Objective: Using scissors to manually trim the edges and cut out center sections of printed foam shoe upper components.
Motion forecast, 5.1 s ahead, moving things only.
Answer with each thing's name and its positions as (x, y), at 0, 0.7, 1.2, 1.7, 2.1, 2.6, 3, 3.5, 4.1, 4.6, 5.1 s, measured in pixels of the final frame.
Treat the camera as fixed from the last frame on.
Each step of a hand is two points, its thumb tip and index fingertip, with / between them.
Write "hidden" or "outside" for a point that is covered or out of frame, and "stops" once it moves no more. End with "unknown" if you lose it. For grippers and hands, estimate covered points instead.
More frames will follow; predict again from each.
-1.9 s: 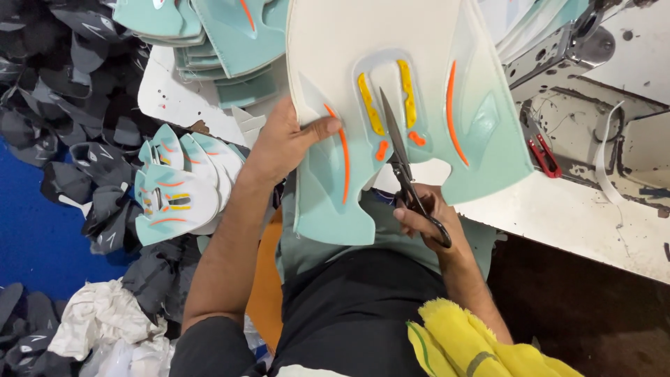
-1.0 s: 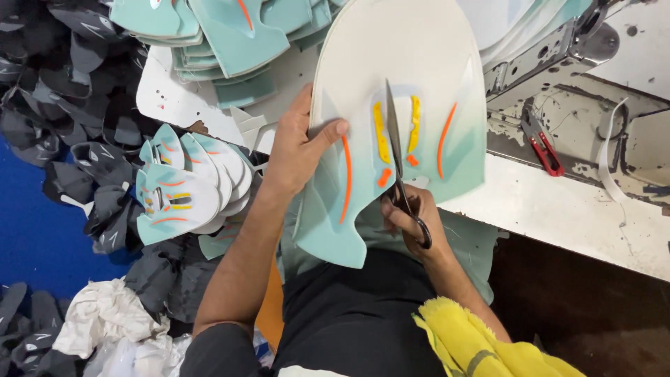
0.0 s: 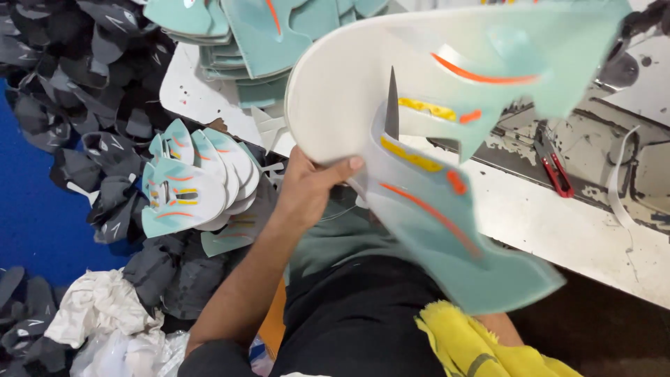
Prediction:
black metal scissors: (393, 113) (375, 122) (384, 133) (393, 138) (399, 132) (401, 124) (407, 137) (410, 145) (410, 163) (399, 151) (404, 148)
mint and white shoe upper: (419, 131) (413, 118) (424, 136) (428, 148) (437, 129) (400, 107) (405, 131) (411, 164) (411, 175) (383, 181) (401, 180)
left hand: (356, 158)/(349, 121) (321, 134)/(313, 105) (331, 135)/(316, 103) (342, 153)/(331, 124) (348, 145)/(338, 107) (354, 142)/(345, 116) (362, 157)/(360, 135) (365, 155)/(366, 136) (372, 158)/(375, 145) (350, 154)/(358, 130) (365, 156)/(369, 131)
right hand: (390, 198)/(378, 178) (377, 212)/(373, 206) (375, 222)/(370, 212) (379, 221)/(377, 217) (384, 216)/(382, 204) (388, 213)/(382, 215) (392, 213)/(387, 208) (396, 211)/(391, 207) (408, 225)/(404, 222) (407, 226)/(403, 223) (388, 211)/(386, 209)

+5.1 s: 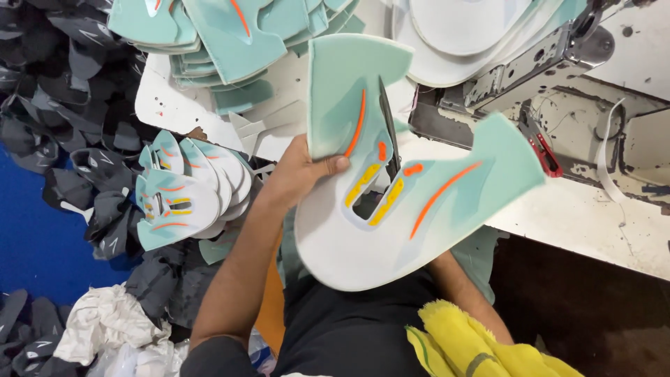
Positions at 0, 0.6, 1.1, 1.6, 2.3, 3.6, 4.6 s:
black metal scissors: (392, 149) (389, 171) (393, 167) (391, 151) (399, 160) (402, 180) (398, 184)
mint and white shoe upper: (387, 183) (470, 23) stops
mint and white shoe upper with loose thread: (243, 29) (243, 29) (250, 10) (324, 61) (363, 94) (397, 117) (397, 133)
right hand: (380, 213)/(378, 210) (379, 206)/(379, 210) (381, 200)/(381, 208) (376, 234)/(365, 217) (391, 211)/(387, 196) (401, 226)/(400, 220) (391, 226)/(381, 215)

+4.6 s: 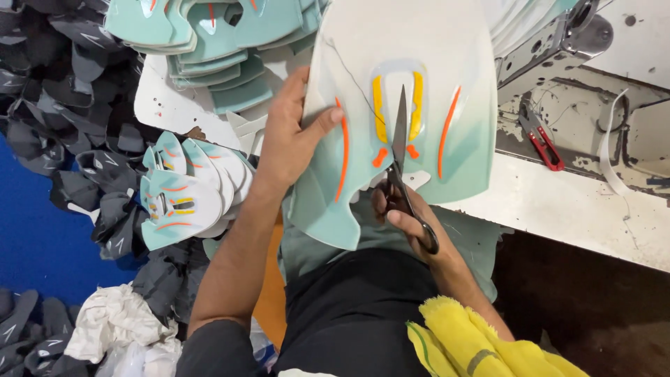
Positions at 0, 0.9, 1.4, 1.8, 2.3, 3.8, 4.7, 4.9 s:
black metal scissors: (398, 173) (400, 173) (400, 174) (389, 147) (370, 115) (372, 108) (391, 122) (395, 137)
mint and white shoe upper with loose thread: (396, 115) (393, 136) (397, 133) (384, 143) (390, 140) (369, 93) (383, 123) (389, 132)
left hand: (343, 110)/(331, 71) (353, 143)/(344, 113) (350, 141)/(342, 115) (344, 130)/(336, 94) (326, 154)/(324, 130) (333, 162)/(326, 128) (343, 152)/(342, 130) (346, 156)/(346, 134)
right hand: (390, 216)/(380, 205) (393, 208)/(381, 205) (390, 208)/(387, 208) (376, 205)/(368, 180) (364, 204)/(357, 186) (374, 206)/(370, 199) (383, 210)/(379, 208) (386, 210)/(382, 205)

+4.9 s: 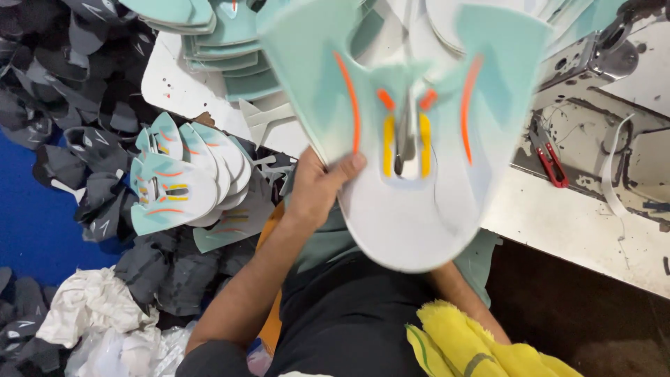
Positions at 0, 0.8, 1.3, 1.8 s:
black metal scissors: (403, 141) (408, 159) (411, 148) (410, 147)
mint and white shoe upper with loose thread: (406, 136) (415, 169) (396, 175) (399, 180)
left hand: (360, 158)/(360, 135) (369, 171)/(373, 156) (347, 159)/(360, 133) (354, 167)/(365, 144)
right hand: (389, 213)/(385, 208) (405, 213)/(404, 204) (397, 199)/(398, 185) (401, 196)/(404, 177)

